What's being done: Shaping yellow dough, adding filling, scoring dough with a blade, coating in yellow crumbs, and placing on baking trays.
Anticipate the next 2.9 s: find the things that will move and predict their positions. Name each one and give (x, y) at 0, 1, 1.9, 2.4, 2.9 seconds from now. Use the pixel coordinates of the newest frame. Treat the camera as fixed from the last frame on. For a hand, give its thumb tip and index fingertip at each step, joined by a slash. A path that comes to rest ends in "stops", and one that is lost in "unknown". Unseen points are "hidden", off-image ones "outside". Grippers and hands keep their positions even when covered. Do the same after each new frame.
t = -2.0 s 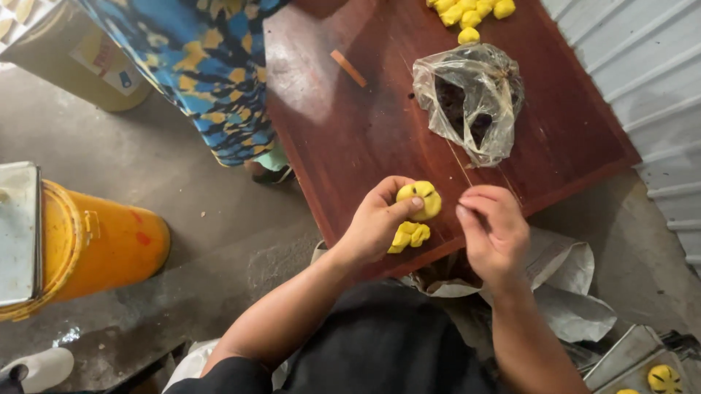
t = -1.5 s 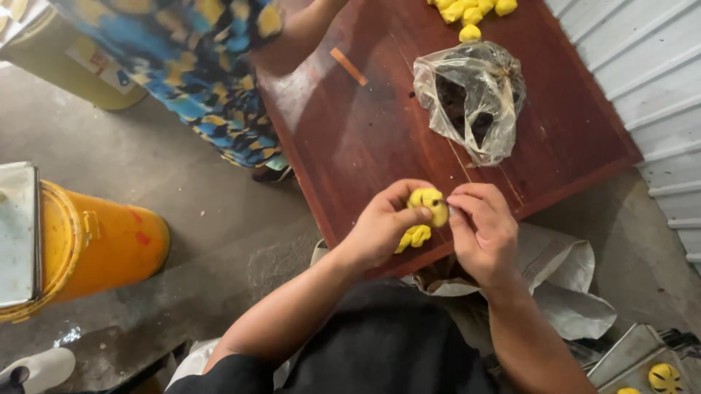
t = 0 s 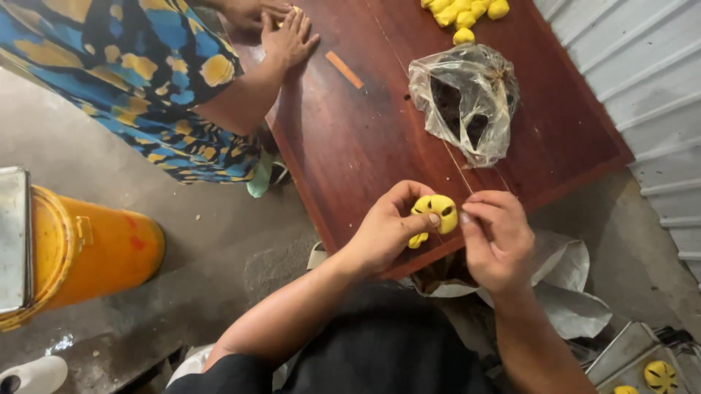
scored yellow dough bun: (435, 213) (433, 241) outside outside outside
left hand: (439, 220)/(434, 197) (420, 245)/(439, 228) unknown
right hand: (461, 213)/(461, 209) (443, 259)/(462, 238) outside outside outside

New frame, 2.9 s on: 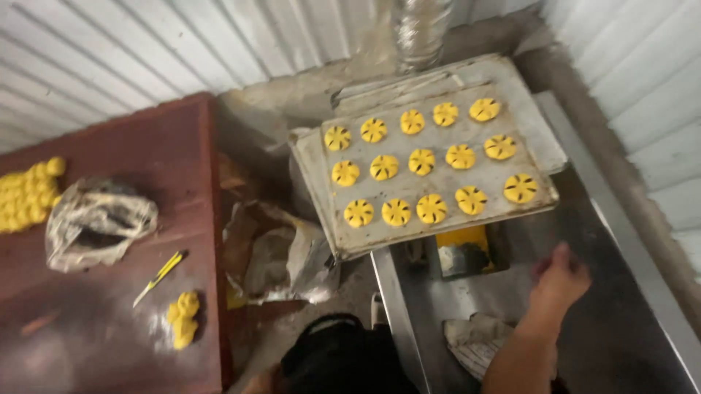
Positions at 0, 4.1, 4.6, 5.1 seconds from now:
lump of yellow dough scraps: (183, 318) (126, 194) stops
metal pan of yellow crumbs: (466, 250) (299, 225) (195, 346) (161, 346)
left hand: (283, 372)/(281, 364) (18, 235)/(52, 215) outside outside
right hand: (566, 247)/(562, 251) (329, 332)/(343, 279) (275, 369)/(279, 333) outside

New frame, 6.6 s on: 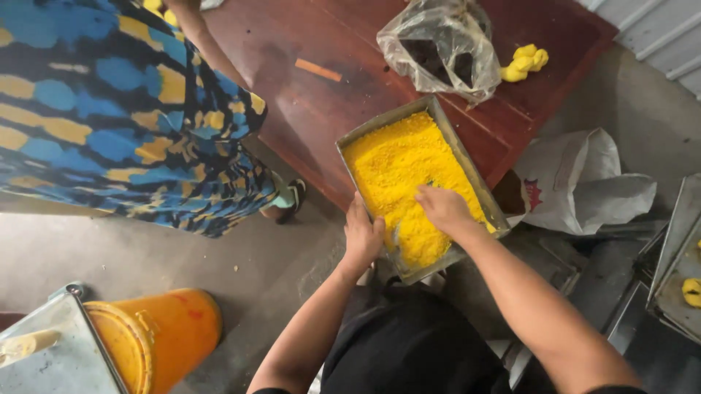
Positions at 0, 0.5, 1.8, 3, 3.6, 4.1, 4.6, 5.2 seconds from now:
scored yellow dough bun: (692, 291) (692, 291) (692, 291) (418, 155) (428, 149) (435, 176) (408, 202) (389, 217)
scored yellow dough bun: outside outside outside (620, 272) (626, 287) (610, 271) (451, 164) (414, 170)
left hand: (382, 219)/(359, 192) (378, 200)/(381, 182) (674, 279)/(682, 265) (422, 164)/(419, 152) (445, 181)/(429, 152) (425, 170)/(429, 172) (361, 192)/(397, 197) (344, 210)/(378, 208)
right hand: (418, 201)/(418, 192) (451, 216)/(450, 171) outside (634, 281)/(626, 265) (655, 298)/(635, 281) (636, 277)/(612, 261) (443, 177)/(447, 154) (404, 204)/(401, 173)

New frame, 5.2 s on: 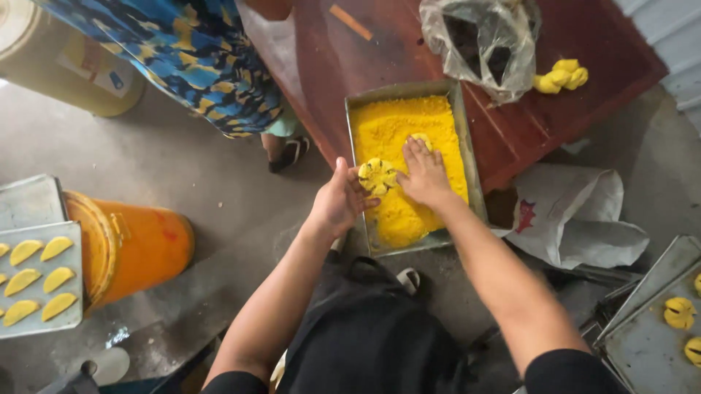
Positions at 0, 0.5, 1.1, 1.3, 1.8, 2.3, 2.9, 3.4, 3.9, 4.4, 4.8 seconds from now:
scored yellow dough bun: (377, 176) (382, 172) (573, 256) (646, 303) (649, 343) (660, 344) stops
scored yellow dough bun: (418, 144) (421, 170) (656, 326) (668, 375) (666, 379) (680, 387) stops
scored yellow dough bun: (679, 313) (679, 313) (679, 313) (679, 313) (679, 313) (679, 313) (687, 314) (447, 182) (420, 176) (417, 169) (407, 180)
scored yellow dough bun: (694, 350) (694, 350) (694, 350) (694, 350) (694, 350) (694, 350) (675, 338) (626, 304) (596, 291) (478, 185) (420, 169)
left hand: (336, 159)/(370, 168) (375, 175)/(375, 164) (548, 252)/(552, 235) (624, 290)/(624, 282) (627, 333)/(620, 319) (629, 301)/(622, 301) (673, 316)/(665, 299) (438, 186)/(440, 169) (431, 206)/(426, 174) (378, 147)/(414, 157) (362, 154)/(400, 164)
right hand: (398, 178)/(405, 146) (437, 171)/(432, 154) (678, 347)/(683, 327) outside/(693, 382) (663, 384)/(673, 369) outside (668, 343)/(682, 338) (649, 330)/(642, 302) (620, 314)/(607, 280) (501, 190)/(497, 173) (400, 195)/(413, 164)

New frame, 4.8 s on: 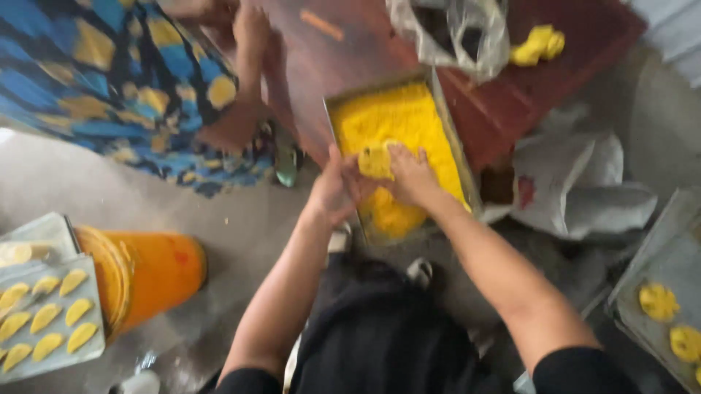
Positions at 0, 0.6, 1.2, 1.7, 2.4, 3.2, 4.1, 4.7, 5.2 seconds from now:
scored yellow dough bun: (375, 162) (369, 151) (378, 170) (646, 226) (665, 263) outside stops
scored yellow dough bun: (396, 151) (385, 164) (429, 168) outside outside outside stops
scored yellow dough bun: outside outside outside outside outside outside (409, 154) (419, 182) (413, 198)
scored yellow dough bun: outside outside outside outside outside outside (625, 250) (608, 244) (583, 245)
left hand: (328, 143)/(368, 147) (334, 135)/(360, 140) (376, 171)/(377, 156) (602, 215)/(606, 207) (640, 240)/(629, 240) (680, 222)/(676, 212) (399, 156)/(395, 140) (422, 203)/(423, 180) (415, 209)/(420, 194)
right hand: (379, 180)/(389, 148) (410, 176)/(414, 168) (443, 167)/(444, 158) outside outside outside (627, 262)/(622, 235) (621, 259)/(619, 235) (597, 253)/(589, 227)

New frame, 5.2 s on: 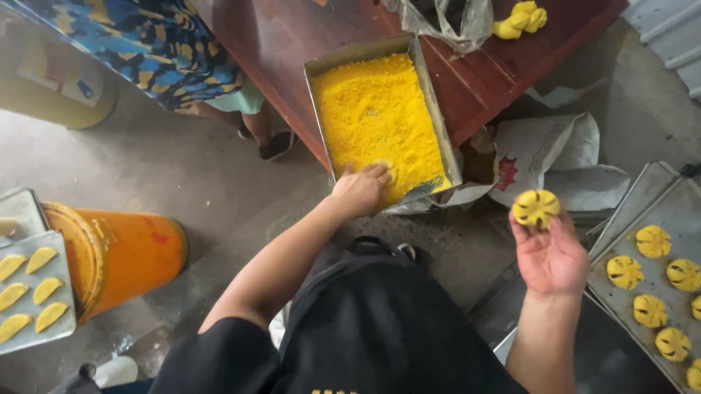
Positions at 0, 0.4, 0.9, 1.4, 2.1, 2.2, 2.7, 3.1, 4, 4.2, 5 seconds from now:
scored yellow dough bun: (381, 172) (382, 150) (354, 135) (349, 129) (429, 150) (463, 155) (653, 206) (639, 203) (693, 205) stops
scored yellow dough bun: (536, 208) (459, 170) (380, 171) (379, 174) (488, 179) (519, 187) outside (681, 234) (672, 229) stops
left hand: (385, 185)/(391, 171) (380, 160)/(381, 154) (354, 144)/(353, 132) (351, 139)/(350, 128) (420, 137)/(422, 135) (452, 141)/(454, 139) (659, 196)/(653, 196) (647, 186)/(635, 188) (569, 164)/(567, 158) (601, 188)/(598, 181) outside
right hand: (552, 220)/(545, 195) (471, 178)/(477, 155) (386, 182)/(383, 183) (383, 187)/(386, 186) (514, 181)/(512, 176) (545, 191)/(544, 186) outside (697, 241)/outside outside outside outside

